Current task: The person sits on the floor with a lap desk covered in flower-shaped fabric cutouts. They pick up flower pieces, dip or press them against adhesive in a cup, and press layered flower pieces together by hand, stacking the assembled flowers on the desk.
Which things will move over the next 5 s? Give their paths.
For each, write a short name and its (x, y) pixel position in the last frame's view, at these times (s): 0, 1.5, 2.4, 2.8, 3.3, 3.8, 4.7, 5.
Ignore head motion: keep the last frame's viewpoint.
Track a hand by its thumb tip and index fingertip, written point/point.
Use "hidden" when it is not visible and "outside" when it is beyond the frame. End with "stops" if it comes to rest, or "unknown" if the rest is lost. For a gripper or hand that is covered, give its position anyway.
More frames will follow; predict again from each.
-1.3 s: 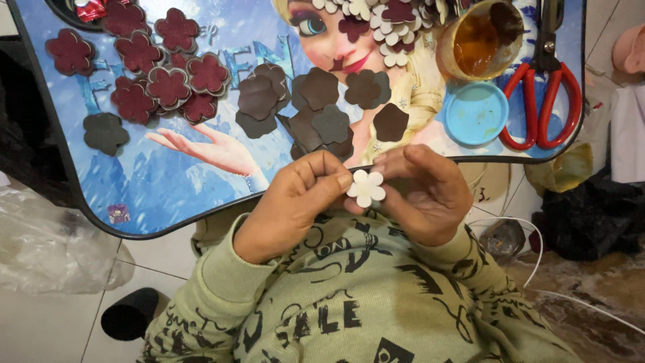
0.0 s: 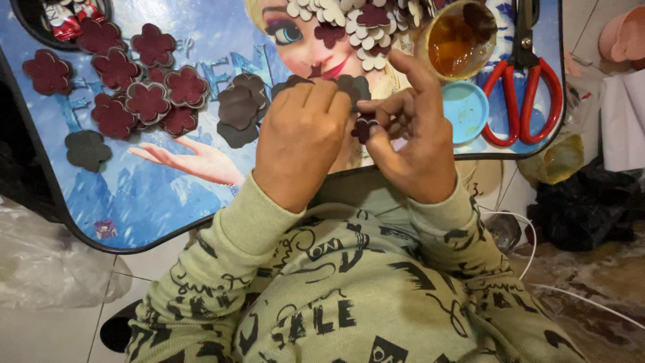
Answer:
maroon flower cutout with white back: (364, 128) (339, 178) (334, 165) (333, 165) (329, 162) (333, 163) (343, 171) (343, 171)
dark brown flower cutout: hidden (327, 159) (329, 162) (329, 162) (327, 160) (332, 161) (341, 169) (342, 169)
left hand: (342, 115)/(336, 116) (310, 159)/(302, 114) (302, 162)/(296, 113) (305, 162)/(293, 115) (320, 166)/(291, 114) (327, 169)/(293, 113) (334, 175)/(280, 108) (334, 177)/(280, 108)
right hand: (377, 126)/(405, 61) (357, 173)/(385, 97) (354, 161)/(384, 88) (350, 162)/(383, 92) (359, 159)/(390, 91) (348, 166)/(379, 90) (368, 163)/(389, 91) (365, 167)/(389, 91)

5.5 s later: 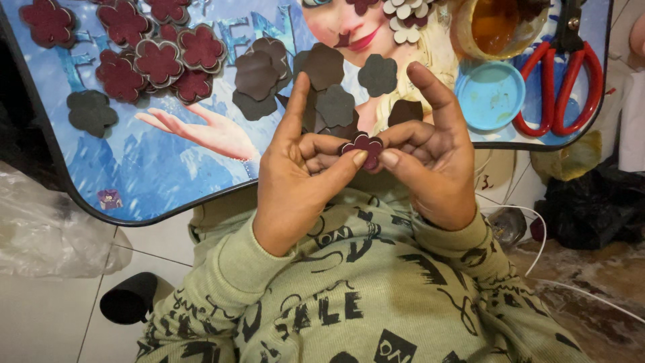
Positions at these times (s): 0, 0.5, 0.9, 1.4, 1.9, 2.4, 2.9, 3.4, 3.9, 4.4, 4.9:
maroon flower cutout with white back: (364, 151) (362, 150) (362, 150) (366, 151) (368, 151) (365, 150) (363, 150) (367, 153) (367, 155) (301, 121) (219, 78)
left hand: (356, 156)/(298, 79) (358, 157)/(303, 80) (364, 163)/(306, 80) (335, 143)/(306, 86) (350, 155)/(307, 85) (350, 153)/(308, 83) (356, 157)/(316, 85) (365, 166)/(322, 85) (364, 164)/(331, 87) (246, 51)/outside (405, 22)/outside
right hand: (388, 154)/(419, 69) (380, 147)/(419, 68) (380, 148)/(422, 67) (382, 143)/(425, 64) (398, 145)/(430, 69) (382, 157)/(422, 68) (380, 160)/(418, 73) (384, 149)/(425, 68) (385, 159)/(433, 69) (488, 77)/(528, 51) (453, 55)/(489, 26)

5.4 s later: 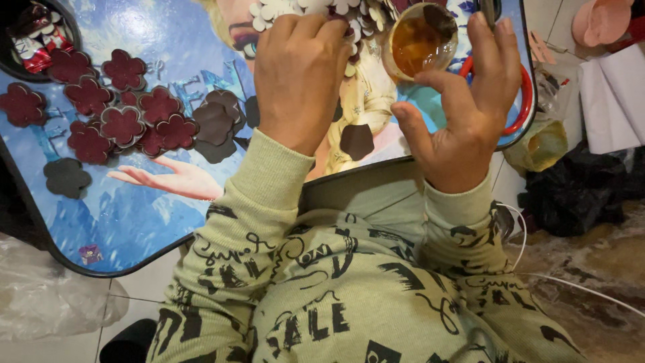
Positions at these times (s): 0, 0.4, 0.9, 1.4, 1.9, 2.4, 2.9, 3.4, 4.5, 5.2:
maroon flower cutout with white back: hidden (307, 63) (331, 149) (325, 159) (329, 158) (332, 177) (351, 190) (383, 160) (351, 185) (338, 185)
left hand: (347, 50)/(340, 35) (330, 46)/(327, 35) (318, 157)/(307, 108) (308, 162)/(284, 99) (310, 161)/(281, 101) (311, 177)/(301, 130) (313, 176)/(300, 154) (334, 132)/(328, 115) (311, 170)/(326, 140) (310, 182)/(308, 128)
right hand: (391, 105)/(423, 81) (399, 144)/(404, 122) (358, 160)/(345, 146) (349, 163)/(334, 148) (348, 169)/(331, 156) (356, 169)/(373, 142) (371, 184)/(404, 140) (400, 164)/(447, 125) (366, 175)/(387, 106) (355, 175)/(365, 103)

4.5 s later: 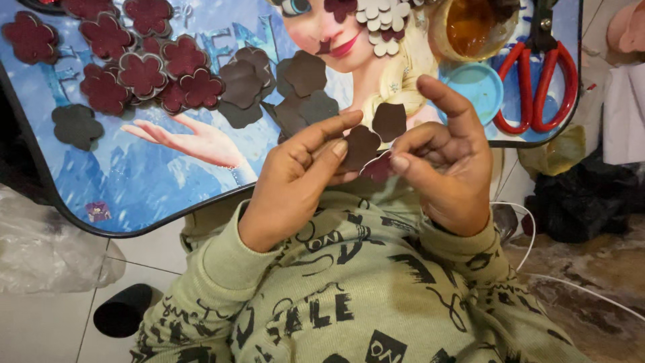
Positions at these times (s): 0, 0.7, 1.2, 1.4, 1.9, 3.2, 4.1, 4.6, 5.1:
maroon flower cutout with white back: (378, 166) (365, 165) (359, 162) (356, 157) (360, 161) (365, 156) stops
left hand: (340, 146)/(357, 116) (337, 159)/(339, 101) (354, 163)/(328, 93) (345, 161)/(320, 96) (352, 163)/(331, 96) (355, 161)/(309, 86) (352, 159)/(305, 86) (350, 158)/(304, 85) (353, 164)/(311, 88)
right hand: (396, 157)/(428, 86) (383, 157)/(403, 81) (375, 161)/(406, 83) (385, 154)/(420, 84) (378, 162)/(414, 91) (372, 170)/(407, 87) (394, 146)/(405, 88) (379, 151)/(414, 87) (370, 175)/(417, 99)

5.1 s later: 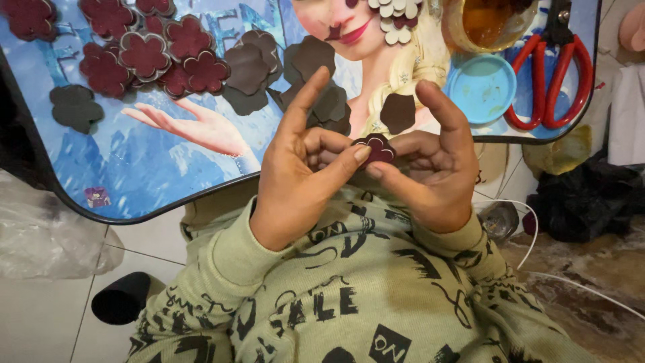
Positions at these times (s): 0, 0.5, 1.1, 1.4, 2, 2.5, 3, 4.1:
maroon flower cutout with white back: (376, 151) (254, 93) (193, 76) stops
dark brown flower cutout: (375, 147) (252, 91) hidden hidden hidden hidden hidden hidden
maroon flower cutout with white back: hidden hidden hidden hidden (403, 31) (374, 112) (373, 128) (378, 152)
left hand: (361, 156)/(320, 76) (244, 103)/(141, 19) (369, 35)/outside (392, 6)/outside (387, 24)/outside (355, 122)/(296, 26) (348, 140)/(289, 45) (355, 152)/(313, 60)
right hand: (376, 168)/(429, 90) (402, 166)/(464, 77) (452, 59)/(489, 25) (442, 52)/(479, 21) (440, 88)/(485, 58) (423, 152)/(419, 128) (397, 155)/(376, 132) (391, 149)/(426, 115)

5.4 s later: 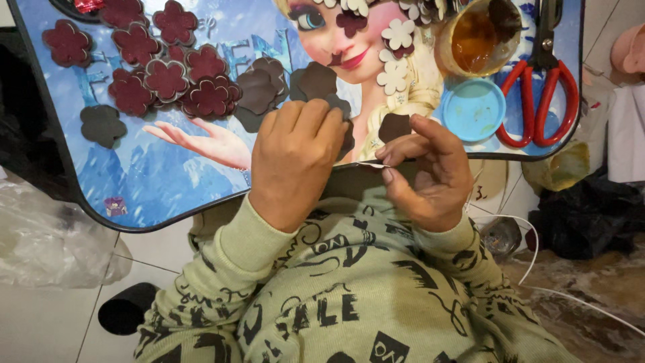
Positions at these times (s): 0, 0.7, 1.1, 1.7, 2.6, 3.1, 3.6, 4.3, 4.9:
maroon flower cutout with white back: (373, 164) (369, 164) (362, 159) (360, 155) (358, 157) (360, 156) (360, 158) (358, 159) (363, 159)
dark gray flower cutout: (337, 108) (358, 151) (358, 151) (358, 150) (357, 153) (359, 153) stops
left hand: (347, 133)/(336, 123) (336, 151)/(351, 143) (337, 154)/(356, 145) (346, 163)/(355, 145) (348, 157)/(355, 146) (348, 157)/(354, 145) (350, 158)/(356, 147) (356, 163)/(356, 139) (363, 172)/(331, 113)
right hand: (386, 172)/(419, 120) (390, 161)/(410, 94) (385, 155)/(408, 94) (381, 157)/(406, 93) (378, 161)/(404, 96) (379, 163)/(405, 93) (377, 160)/(406, 95) (379, 160)/(406, 95) (377, 153)/(413, 91)

